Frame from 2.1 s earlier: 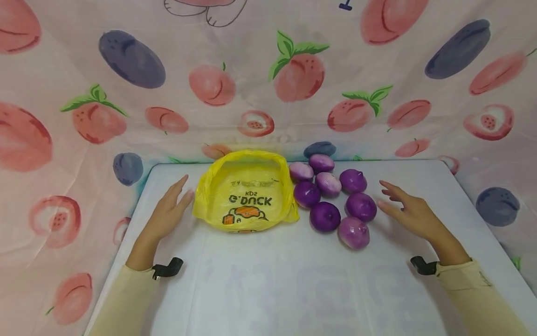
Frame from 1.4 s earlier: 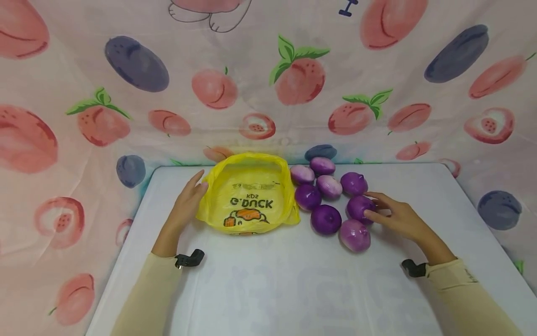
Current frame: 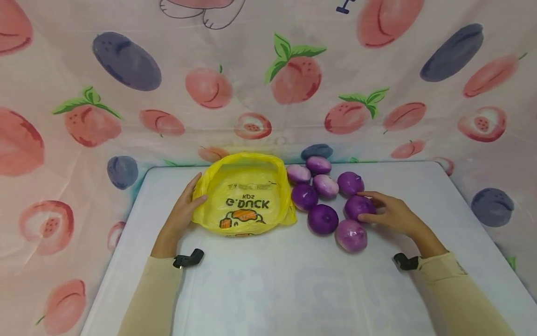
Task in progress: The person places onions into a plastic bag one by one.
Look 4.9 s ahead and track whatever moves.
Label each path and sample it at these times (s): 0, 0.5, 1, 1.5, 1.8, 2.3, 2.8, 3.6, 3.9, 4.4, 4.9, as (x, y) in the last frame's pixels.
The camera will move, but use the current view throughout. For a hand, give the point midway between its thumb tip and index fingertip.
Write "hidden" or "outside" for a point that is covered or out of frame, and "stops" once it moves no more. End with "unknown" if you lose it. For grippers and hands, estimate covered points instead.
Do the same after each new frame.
dark purple onion: (358, 208) (356, 199) (333, 189) (309, 187) (301, 185) (283, 181) (265, 179) (245, 175) (240, 175) (232, 177) (228, 183)
right hand: (359, 205) (356, 198) (333, 187) (308, 183) (299, 182) (281, 177) (263, 174) (242, 171) (236, 171) (228, 173) (224, 179)

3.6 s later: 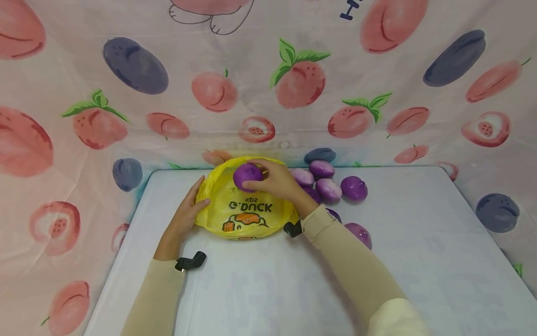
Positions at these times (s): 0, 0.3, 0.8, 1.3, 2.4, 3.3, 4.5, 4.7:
dark purple onion: (248, 177) (243, 178) (236, 180) (231, 186) stops
right hand: (246, 173) (240, 173) (232, 176) (227, 182) (227, 182) (224, 181) (252, 170) (264, 163)

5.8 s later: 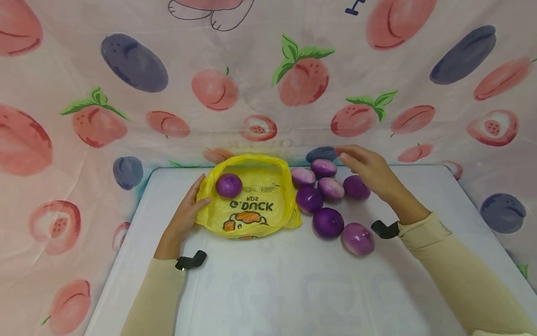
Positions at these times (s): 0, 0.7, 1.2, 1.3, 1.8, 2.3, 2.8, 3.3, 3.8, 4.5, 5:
dark purple onion: (356, 188) (356, 188) (356, 188) (356, 188) (356, 188) (357, 187) (357, 187) (356, 184) (351, 178) (336, 174) (323, 171)
right hand: (338, 153) (358, 163) (356, 174) (355, 175) (358, 178) (354, 182) (356, 181) (354, 178) (348, 173) (332, 169) (318, 165)

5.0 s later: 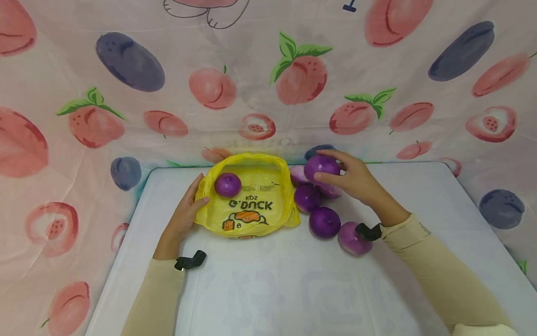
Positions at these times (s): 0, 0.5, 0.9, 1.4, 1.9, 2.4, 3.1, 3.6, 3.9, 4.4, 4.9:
dark purple onion: (321, 170) (298, 167) (279, 169) (263, 176) (251, 183) (239, 188) (231, 196) (229, 200) stops
right hand: (317, 164) (295, 161) (275, 162) (259, 170) (248, 176) (235, 183) (229, 189) (229, 193) (231, 193) (228, 194) (227, 196)

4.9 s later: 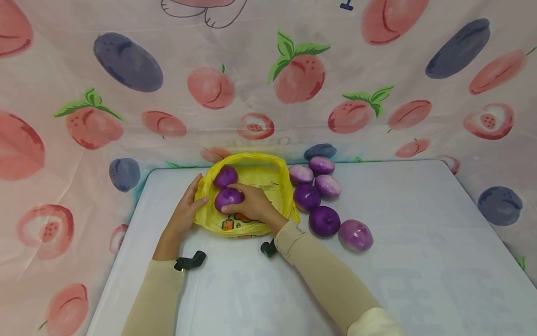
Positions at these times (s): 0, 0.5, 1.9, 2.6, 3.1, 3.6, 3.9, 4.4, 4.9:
right hand: (226, 196) (232, 197) (228, 195) (236, 185) (252, 176) (289, 167) (320, 171) (348, 196) (355, 212)

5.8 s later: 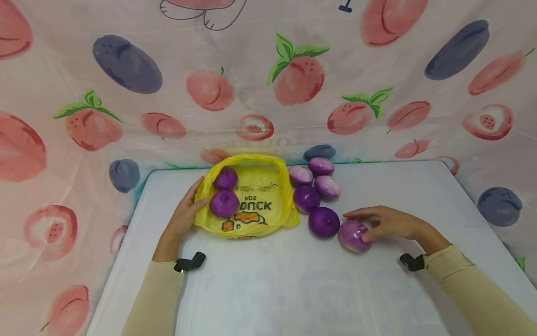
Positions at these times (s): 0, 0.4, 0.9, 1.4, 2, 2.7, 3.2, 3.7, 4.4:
light purple onion: (355, 236) (355, 236) (354, 231) (354, 230) (357, 221) (334, 208) (313, 208) (290, 205) (255, 206)
right hand: (354, 226) (355, 229) (353, 224) (353, 223) (357, 215) (336, 201) (312, 203) (289, 198) (253, 199)

